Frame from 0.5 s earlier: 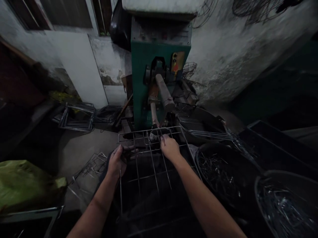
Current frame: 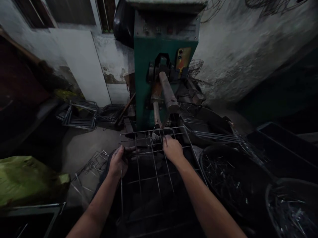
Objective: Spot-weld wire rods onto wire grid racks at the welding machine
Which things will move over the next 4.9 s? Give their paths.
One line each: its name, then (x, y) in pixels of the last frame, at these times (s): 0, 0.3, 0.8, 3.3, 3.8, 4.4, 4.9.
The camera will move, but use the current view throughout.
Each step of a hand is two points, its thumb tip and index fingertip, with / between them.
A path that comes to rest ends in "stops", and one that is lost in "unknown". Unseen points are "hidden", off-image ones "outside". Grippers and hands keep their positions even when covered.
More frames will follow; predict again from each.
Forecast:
wire grid rack: (155, 167) (156, 167) (168, 171) hidden hidden (163, 191) (159, 183)
small metal wire piece: hidden hidden hidden outside (268, 226) (187, 177) (165, 144)
left hand: (125, 146)/(129, 150) (125, 146)/(128, 150) (140, 141)/(142, 146) unknown
right hand: (165, 139)/(164, 141) (164, 138)/(164, 140) (179, 141)/(178, 143) (307, 236)/(310, 235) outside (192, 186)/(184, 182) (166, 147)/(164, 145)

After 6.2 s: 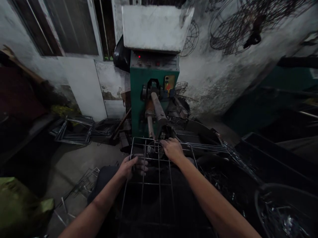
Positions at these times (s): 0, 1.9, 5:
wire grid rack: (159, 177) (153, 181) (153, 195)
left hand: (139, 157)/(142, 156) (126, 165)/(127, 163) (126, 179)/(132, 176)
right hand: (163, 145)/(161, 144) (185, 156)/(181, 163) unknown

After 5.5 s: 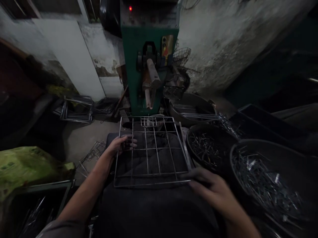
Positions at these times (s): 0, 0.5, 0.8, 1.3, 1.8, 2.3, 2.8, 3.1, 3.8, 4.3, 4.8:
wire grid rack: (151, 149) (151, 148) (151, 147) (151, 146) (154, 140) (154, 138) (154, 129) (154, 127) (156, 127) (152, 119) (137, 106)
long straight wire rod: (185, 147) (152, 146) (152, 145) (152, 145) (154, 139) (154, 136) (154, 127) (154, 126) (156, 125) (157, 118) (141, 102)
left hand: (128, 137)/(133, 136) (128, 137)/(133, 136) (128, 136)/(133, 136) (127, 136)/(132, 135) (130, 130)/(134, 130) (130, 128)/(134, 128) (132, 120)/(136, 121) (133, 118)/(136, 119) (133, 118)/(137, 119) (129, 115)/(132, 114) (122, 105)/(124, 103)
right hand: (193, 182)/(188, 180) (159, 189)/(152, 168) (161, 182)/(151, 170) (159, 184)/(151, 172) (161, 176)/(154, 165) (163, 172)/(155, 162) (163, 159)/(157, 152) (163, 156)/(156, 150) (165, 156)/(157, 144) (165, 142)/(165, 134) (160, 118)/(159, 112)

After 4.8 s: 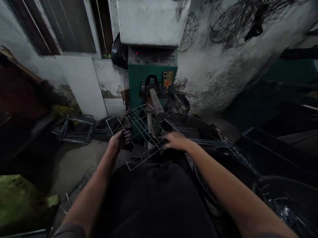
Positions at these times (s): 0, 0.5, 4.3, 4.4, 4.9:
wire grid rack: (139, 134) (133, 128) (166, 162) (162, 162) (154, 153)
long straight wire rod: (143, 130) (138, 121) hidden hidden hidden
small metal wire piece: hidden hidden (231, 236) (219, 232) (176, 156)
left hand: (123, 132)/(125, 130) (119, 127)/(121, 124) (154, 169)/(150, 168) (144, 170)/(139, 171) (138, 160)/(137, 158)
right hand: (164, 149)/(162, 141) (158, 137)/(155, 130) outside (217, 236)/outside (175, 158)/(176, 160)

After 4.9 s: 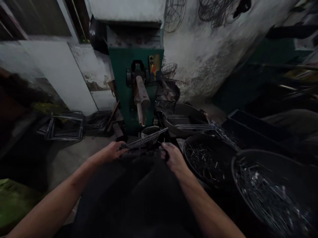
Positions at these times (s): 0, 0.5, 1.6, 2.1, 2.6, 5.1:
wire grid rack: (144, 141) (135, 141) (132, 138) (131, 140) (135, 133) (148, 140)
small metal wire piece: (164, 141) (146, 136) (143, 128) (143, 129) (148, 126) hidden
left hand: (128, 149)/(128, 148) (118, 149)/(119, 149) (117, 143)/(116, 145) (120, 144)/(118, 146) (124, 140)/(122, 143) (132, 146)/(128, 148)
right hand: (163, 144)/(164, 145) (145, 135)/(148, 136) (140, 129)/(144, 130) (142, 129)/(144, 130) (146, 126)/(149, 127) (204, 176)/(203, 177)

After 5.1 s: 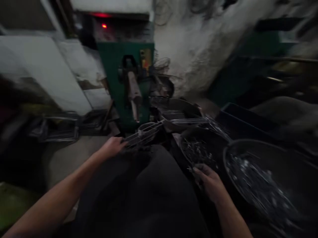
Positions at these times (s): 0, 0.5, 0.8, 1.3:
wire grid rack: (142, 136) (142, 129) (141, 128) (141, 124)
small metal wire piece: (191, 170) (137, 132) (136, 130) (137, 126)
left hand: (126, 143)/(122, 145) (130, 137)/(128, 142) (131, 135)/(129, 140) (132, 131)/(130, 136)
right hand: (195, 166)/(194, 167) (136, 132)/(139, 131) (135, 130)/(139, 129) (137, 126)/(140, 125)

